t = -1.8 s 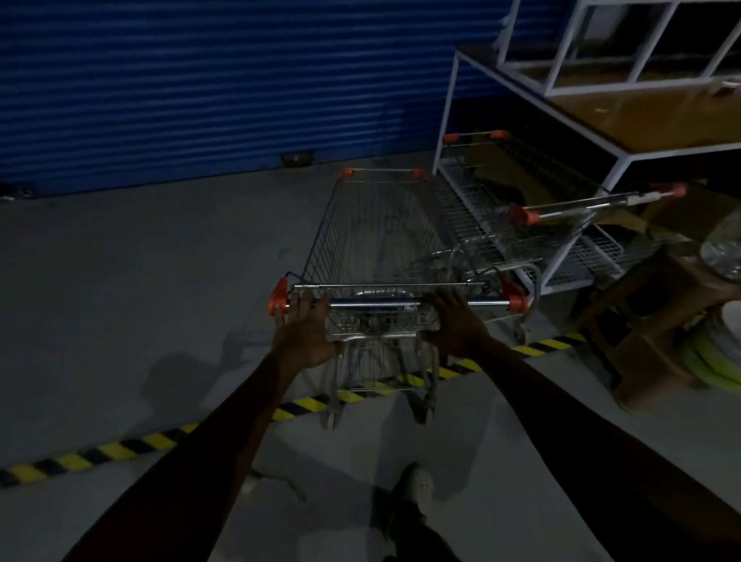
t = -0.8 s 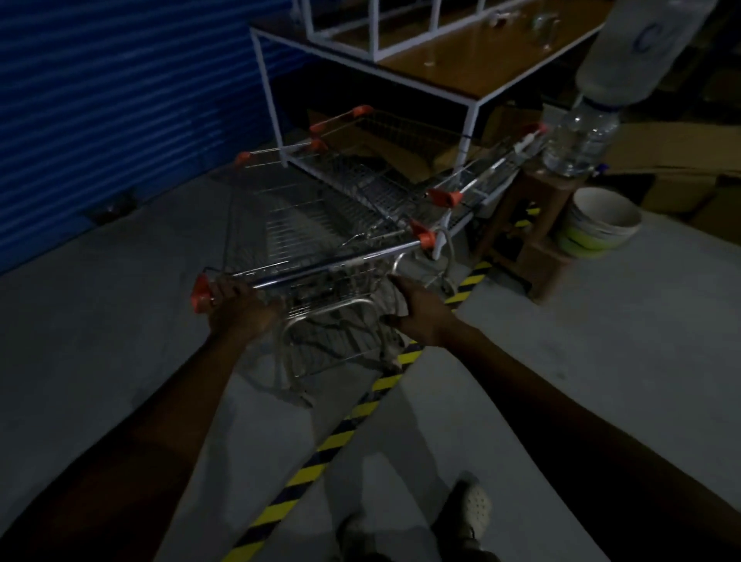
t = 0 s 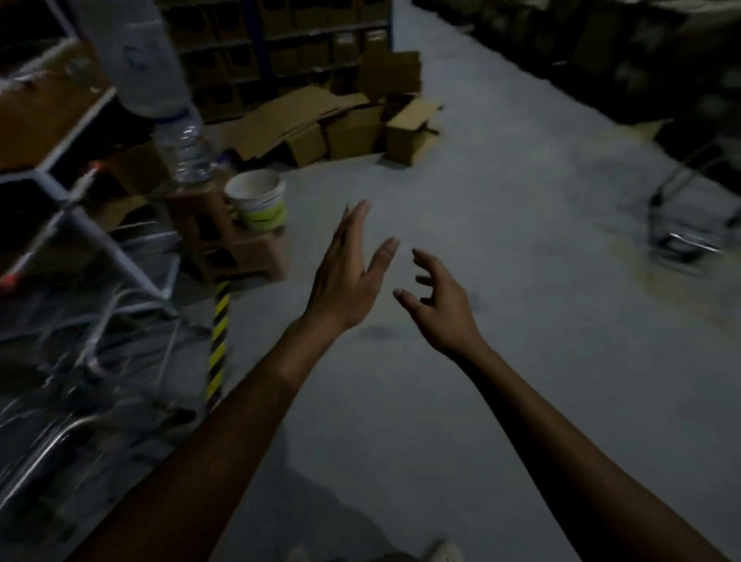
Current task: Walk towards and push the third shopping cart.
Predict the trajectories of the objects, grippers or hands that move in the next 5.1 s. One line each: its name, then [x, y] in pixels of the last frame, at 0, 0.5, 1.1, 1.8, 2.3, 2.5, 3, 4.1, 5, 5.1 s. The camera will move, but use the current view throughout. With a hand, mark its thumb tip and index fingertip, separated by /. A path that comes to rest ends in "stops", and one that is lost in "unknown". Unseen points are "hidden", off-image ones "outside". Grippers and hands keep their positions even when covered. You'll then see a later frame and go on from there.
metal shopping cart with one red front corner: [697, 209] [697, 209] [697, 209] [697, 209] [697, 209] [697, 209] outside outside outside outside
left hand: [413, 233]/[386, 195] outside outside outside outside outside outside outside outside outside
right hand: [413, 287]/[434, 246] [737, 286]/outside outside outside outside outside outside outside outside outside

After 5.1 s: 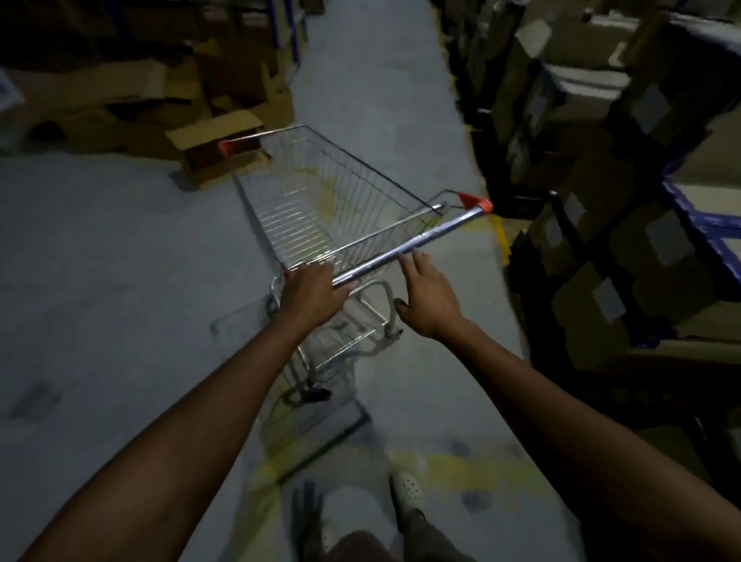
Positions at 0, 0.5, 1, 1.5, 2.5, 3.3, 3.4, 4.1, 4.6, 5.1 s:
metal shopping cart with one red front corner: [324, 232] [300, 253] [257, 275] [119, 373] outside outside outside outside hidden hidden
left hand: [352, 284]/[329, 282] [328, 305]/[292, 316] [301, 340]/[262, 348] [179, 467]/[134, 501] outside outside outside unknown
right hand: [396, 302]/[403, 254] [363, 304]/[372, 300] [326, 325]/[344, 316] [201, 453]/[213, 404] outside outside outside unknown

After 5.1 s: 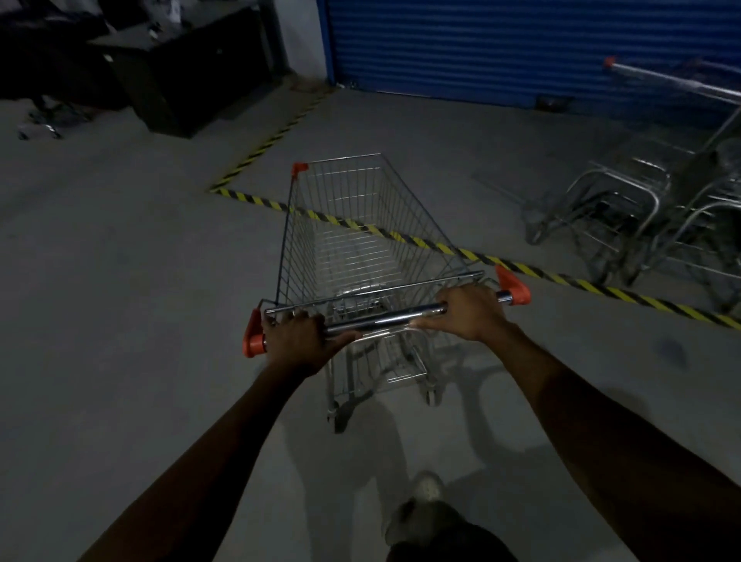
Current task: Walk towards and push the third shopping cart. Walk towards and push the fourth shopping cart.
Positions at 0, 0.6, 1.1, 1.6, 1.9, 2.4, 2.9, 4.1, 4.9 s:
metal shopping cart with one red front corner: [361, 269] [420, 156] [493, 95] [536, 66] [541, 53] [529, 45] [514, 33] hidden hidden
left hand: [357, 329]/[318, 338] [416, 199]/[379, 209] [477, 119]/[450, 129] [511, 85]/[492, 94] [521, 72]/[500, 81] [509, 64]/[488, 73] [519, 55]/[519, 57] [368, 246]/[369, 250] outside
right hand: [411, 318]/[439, 310] [454, 189]/[469, 194] [510, 125]/[521, 130] [544, 88]/[552, 92] [548, 75]/[555, 80] [537, 63]/[541, 72] [531, 64]/[545, 65] [309, 78]/[300, 98] outside

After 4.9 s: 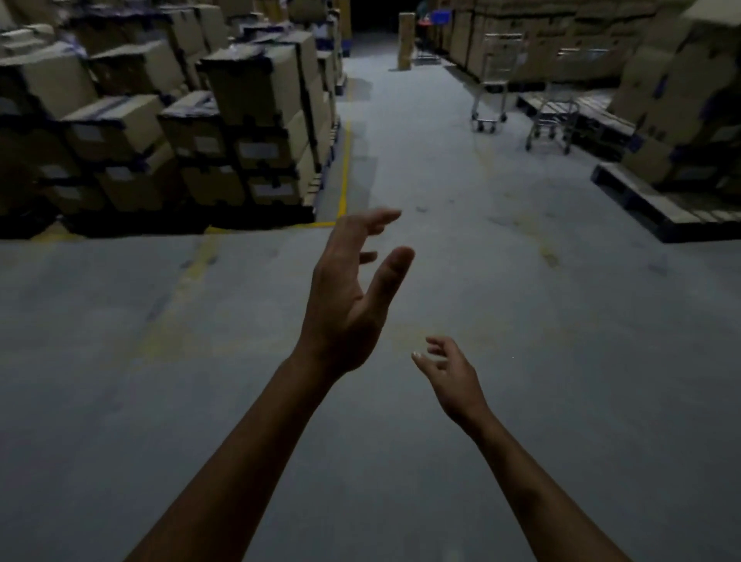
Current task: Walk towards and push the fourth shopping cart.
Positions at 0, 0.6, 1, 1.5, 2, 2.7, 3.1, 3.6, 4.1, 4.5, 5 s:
metal shopping cart with taped handle: [562, 99] [562, 99] [562, 99] [562, 99] [562, 99] [562, 99] [562, 99] [562, 99] [562, 99] [562, 99] [578, 41]
left hand: [401, 244]/[395, 215] [490, 191]/[480, 197] [482, 164]/[475, 169] [525, 27]/[525, 26] [532, 64]/[527, 68] [540, 24]/[540, 23] [545, 25]/[545, 24] [545, 54]/[542, 59] [562, 26]/[562, 26] [572, 20]/[572, 20] [573, 42]/[570, 44]
right hand: [415, 352]/[425, 339] [533, 131]/[536, 129] [515, 90]/[518, 89] [521, 85]/[525, 90] [555, 28]/[557, 31] [539, 50]/[542, 52] [541, 58]/[543, 59] [561, 15]/[564, 14] [565, 28]/[568, 27] [579, 39]/[581, 38] [591, 44]/[594, 46]

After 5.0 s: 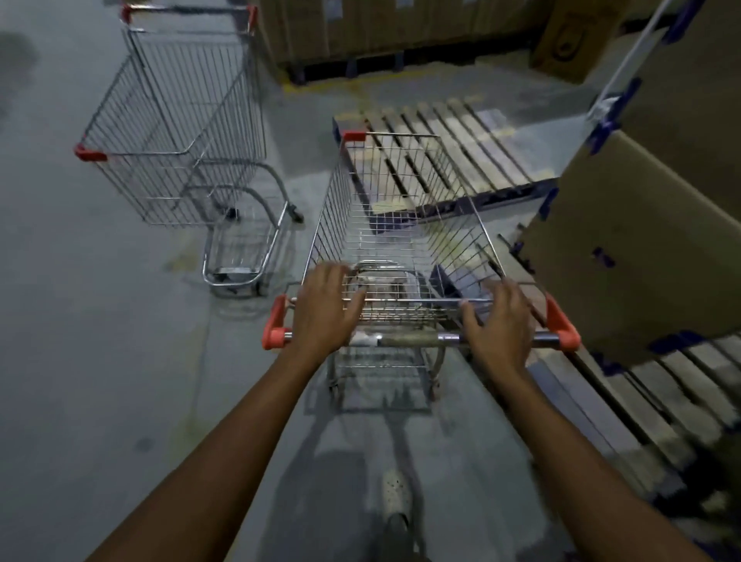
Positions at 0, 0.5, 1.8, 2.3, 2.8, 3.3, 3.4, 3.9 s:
metal shopping cart with taped handle: [394, 261] [381, 251] [6, 484] outside hidden hidden hidden hidden
left hand: [363, 291]/[352, 283] [326, 290]/[310, 320] outside unknown
right hand: [464, 300]/[483, 289] [428, 283]/[428, 295] outside outside unknown

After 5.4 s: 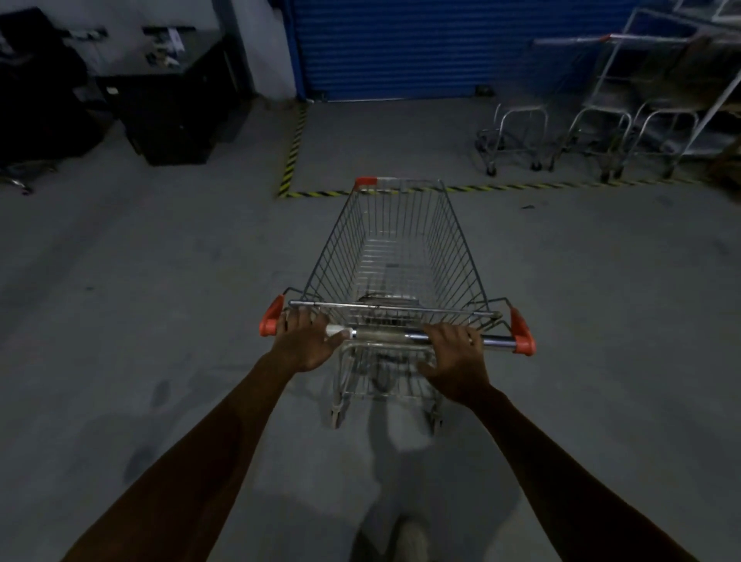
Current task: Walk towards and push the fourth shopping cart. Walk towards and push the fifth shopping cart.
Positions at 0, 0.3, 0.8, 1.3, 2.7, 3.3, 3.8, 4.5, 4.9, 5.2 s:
metal shopping cart with taped handle: [394, 284] [412, 205] [435, 121] [472, 88] [491, 27] [497, 15] [511, 7] hidden hidden hidden
left hand: [346, 331]/[324, 318] [391, 254]/[360, 243] [405, 156]/[381, 164] [451, 111]/[433, 116] [481, 53]/[469, 56] [483, 44]/[473, 44] [481, 7]/[470, 7] [556, 94]/[549, 120] [562, 154]/[562, 181] [657, 61]/[666, 75]
right hand: [416, 363]/[425, 333] [437, 272]/[442, 252] [438, 176]/[443, 159] [476, 124]/[490, 104] [497, 54]/[501, 47] [494, 50]/[496, 45] [470, 58]/[460, 59] [562, 57]/[550, 60] [585, 58]/[575, 58] [579, 159]/[564, 171]

